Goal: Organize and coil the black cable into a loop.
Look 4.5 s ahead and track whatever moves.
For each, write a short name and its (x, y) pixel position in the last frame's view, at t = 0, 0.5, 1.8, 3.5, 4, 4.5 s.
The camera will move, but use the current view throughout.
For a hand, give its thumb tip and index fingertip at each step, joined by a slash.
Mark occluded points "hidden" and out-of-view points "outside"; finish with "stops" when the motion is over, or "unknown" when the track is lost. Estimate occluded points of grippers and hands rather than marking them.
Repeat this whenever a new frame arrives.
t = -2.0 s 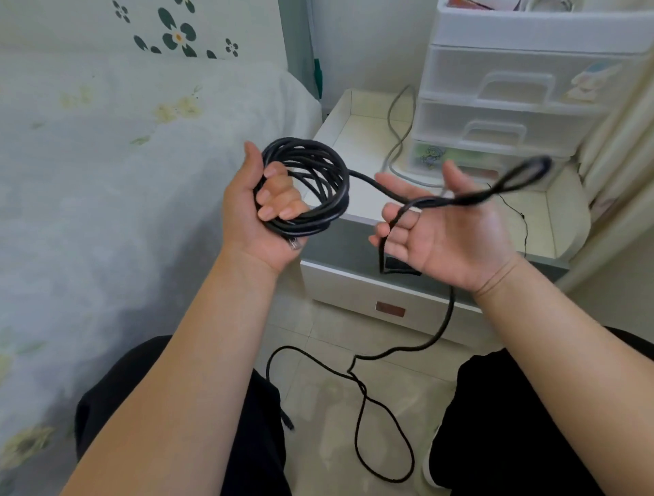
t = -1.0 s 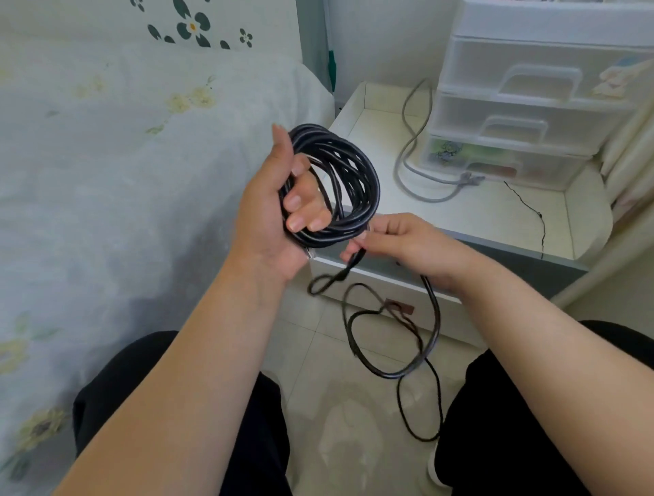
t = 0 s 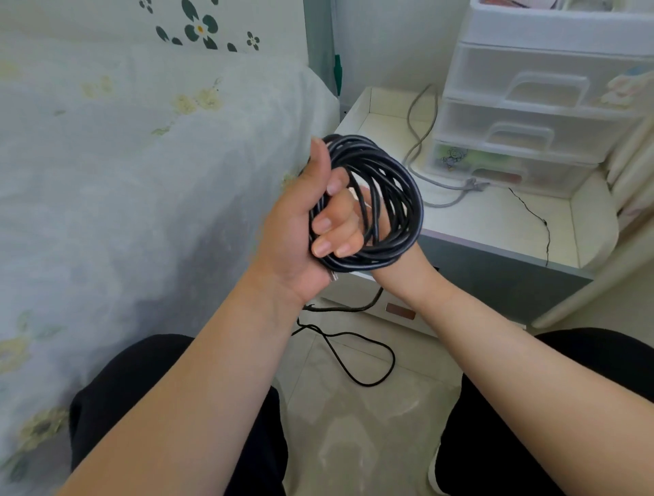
black cable: (368, 202) (351, 216) (297, 196) (392, 243) (423, 325) (422, 306)
left hand: (315, 144)/(336, 192) (322, 140)/(322, 198) (255, 181)/(258, 194) (375, 205)/(380, 256) unknown
right hand: (338, 238)/(343, 237) (381, 188)/(384, 196) (359, 260)/(349, 276) (340, 310)/(365, 299) (381, 236)/(375, 239) (394, 202)/(420, 228)

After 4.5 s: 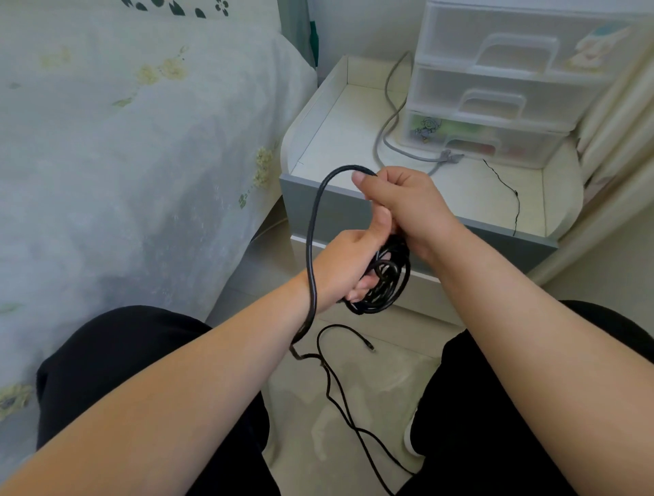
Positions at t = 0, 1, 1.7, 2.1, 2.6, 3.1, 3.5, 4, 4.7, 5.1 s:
black cable: (380, 274) (342, 240) (299, 208) (315, 212) (304, 244) (303, 230) (304, 176) (346, 253) (346, 205) (340, 179)
left hand: (390, 207)/(376, 258) (370, 251)/(328, 257) (328, 220)/(298, 236) (306, 139)/(299, 202) (317, 157)/(307, 231) (347, 203)/(289, 238) (344, 192)/(302, 204) (362, 190)/(337, 241) (308, 121)/(329, 189) (273, 115)/(313, 165)
right hand: (353, 170)/(378, 196) (402, 152)/(404, 123) (360, 193)/(350, 210) (400, 190)/(406, 211) (341, 226)/(343, 224) (392, 223)/(387, 250) (400, 194)/(412, 211) (397, 195)/(390, 199) (387, 210)/(382, 217) (403, 191)/(396, 171)

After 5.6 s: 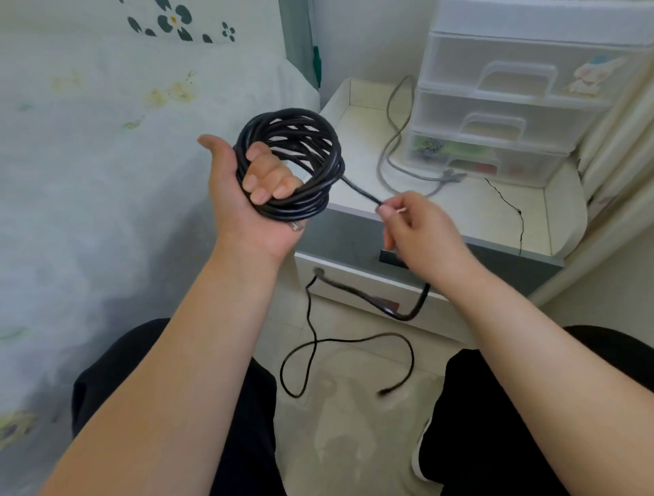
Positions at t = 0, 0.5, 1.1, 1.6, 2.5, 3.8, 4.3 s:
black cable: (292, 164) (280, 161) (333, 201) (345, 234) (320, 230) (341, 252) (307, 187)
left hand: (207, 132)/(254, 160) (293, 143)/(304, 178) (372, 223)/(345, 227) (390, 254)/(362, 262) (352, 255)/(332, 246) (345, 226)/(314, 246) (251, 133)/(279, 171)
right hand: (385, 205)/(379, 216) (331, 279)/(308, 272) (357, 306)/(346, 314) (381, 285)/(377, 277) (400, 198)/(383, 252) (386, 213)/(386, 206) (335, 252)/(327, 244)

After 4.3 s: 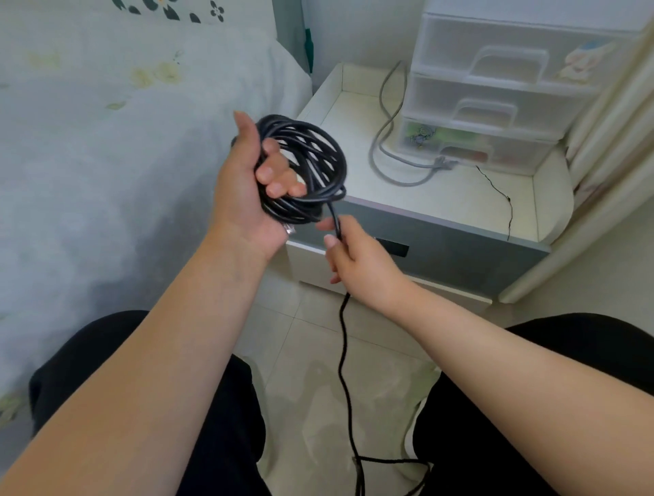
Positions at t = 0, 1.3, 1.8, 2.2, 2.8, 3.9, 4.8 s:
black cable: (298, 169) (349, 249) (341, 234) (306, 183) (270, 160) (348, 266) (335, 247)
left hand: (241, 111)/(270, 150) (385, 248)/(351, 257) (343, 195)/(328, 228) (270, 125)/(274, 157) (308, 137)/(302, 179) (380, 277)/(348, 272) (344, 208)/(328, 235)
right hand: (327, 236)/(319, 228) (362, 197)/(370, 197) (361, 161)/(368, 189) (318, 226)/(317, 224) (329, 263)/(326, 247) (358, 248)/(372, 222) (376, 212)/(373, 223)

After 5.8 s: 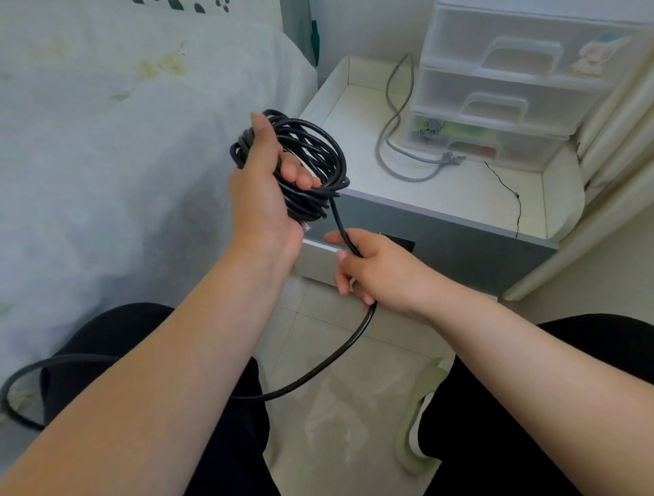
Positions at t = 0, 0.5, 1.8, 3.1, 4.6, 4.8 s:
black cable: (298, 164) (305, 135) (344, 208) (352, 237) (320, 204) (327, 268)
left hand: (264, 114)/(281, 161) (367, 137)/(325, 141) (383, 260)/(366, 236) (375, 235)/(343, 250) (343, 164)/(338, 223) (348, 169)/(352, 231)
right hand: (338, 250)/(323, 234) (323, 248)/(325, 250) (365, 227)/(357, 204) (398, 172)/(400, 183) (318, 288)/(307, 283) (322, 236)/(332, 251)

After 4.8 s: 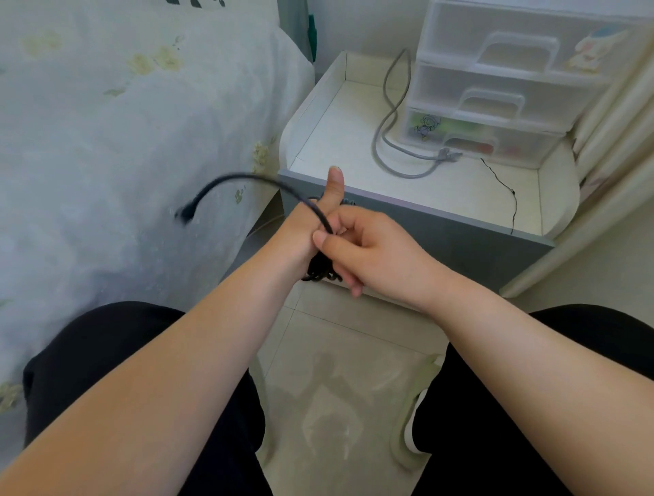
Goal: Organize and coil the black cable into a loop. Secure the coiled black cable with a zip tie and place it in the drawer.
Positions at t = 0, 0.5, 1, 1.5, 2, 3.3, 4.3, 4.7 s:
black cable: (321, 264) (356, 244) (356, 238) (356, 215) (378, 214) (384, 201) (366, 170) (356, 160)
thin black twist tie: (512, 192) (512, 192) (512, 192) (512, 192) (512, 192) (497, 174) (372, 163) (385, 191)
left hand: (342, 164)/(346, 227) (396, 200)/(401, 236) (373, 198)/(352, 221) (363, 168)/(351, 196) (376, 202)/(368, 204) (373, 181)/(373, 182) (363, 170)/(359, 168) (343, 155)/(332, 144)
right hand: (315, 231)/(325, 247) (367, 182)/(385, 193) (383, 136)/(357, 151) (362, 222)/(342, 194) (384, 199)/(391, 193) (507, 182)/(505, 185) (372, 171)/(364, 178) (382, 196)/(375, 187)

